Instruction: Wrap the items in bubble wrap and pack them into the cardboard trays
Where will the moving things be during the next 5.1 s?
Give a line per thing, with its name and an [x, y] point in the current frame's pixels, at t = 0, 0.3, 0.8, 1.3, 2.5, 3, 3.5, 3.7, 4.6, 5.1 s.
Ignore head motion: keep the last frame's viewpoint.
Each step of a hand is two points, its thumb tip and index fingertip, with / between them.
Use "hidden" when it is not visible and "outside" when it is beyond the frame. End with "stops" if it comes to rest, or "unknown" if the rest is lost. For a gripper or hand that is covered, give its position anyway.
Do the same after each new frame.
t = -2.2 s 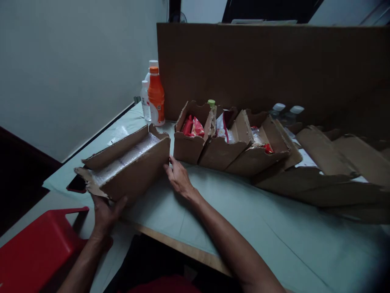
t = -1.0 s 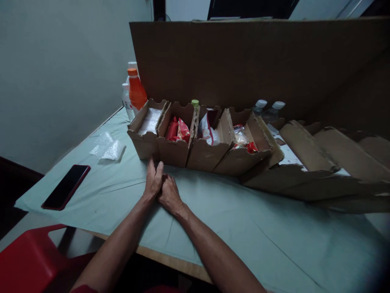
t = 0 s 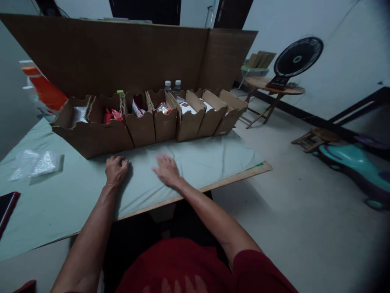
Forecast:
long bubble wrap strip: hidden hidden hidden hidden hidden hidden [238, 100] [195, 143] [165, 164] [164, 168]
right hand: [154, 168]/[157, 159] [214, 161]/[219, 156] [218, 162]/[222, 158] [218, 169]/[221, 163] [227, 114]/[232, 115] unknown

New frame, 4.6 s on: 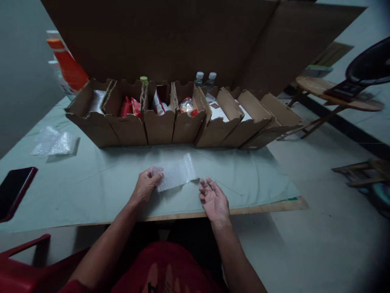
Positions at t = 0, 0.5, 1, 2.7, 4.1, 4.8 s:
cardboard tray with red snack packet: [273, 120] [273, 120] [273, 120] [277, 126] [288, 131] [288, 131]
long bubble wrap strip: [175, 173] [174, 175] [181, 172] hidden hidden [186, 159]
left hand: [165, 173]/[163, 172] [158, 177]/[159, 173] [156, 178]/[154, 172] unknown
right hand: [210, 179]/[208, 179] [189, 172]/[189, 166] [216, 164]/[214, 164] [285, 134]/[278, 132] [250, 120]/[246, 122] [245, 117]/[246, 123]

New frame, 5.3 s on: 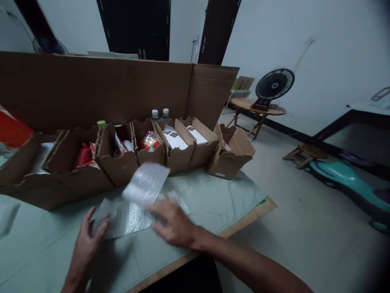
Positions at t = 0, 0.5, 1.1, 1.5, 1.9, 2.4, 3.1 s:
small bubble wrap piece: [146, 185] [134, 219] [131, 213] [134, 220] [135, 220] [117, 227] [127, 227]
small bubble wrap piece: hidden hidden [162, 140] [140, 206] [144, 206] [119, 212] [132, 210]
small bubble wrap piece: hidden hidden hidden hidden hidden [126, 203] [145, 204]
left hand: [108, 218]/[97, 210] [122, 217]/[111, 207] [118, 213]/[116, 207] [125, 216]/[116, 204] [126, 218]/[120, 208] [111, 215]/[111, 205] [120, 216]/[118, 205]
right hand: [156, 222]/[144, 210] [170, 127]/[170, 125] [153, 161]/[152, 162] [133, 175]/[132, 176] [144, 152]/[141, 153] [132, 234]/[126, 224] unknown

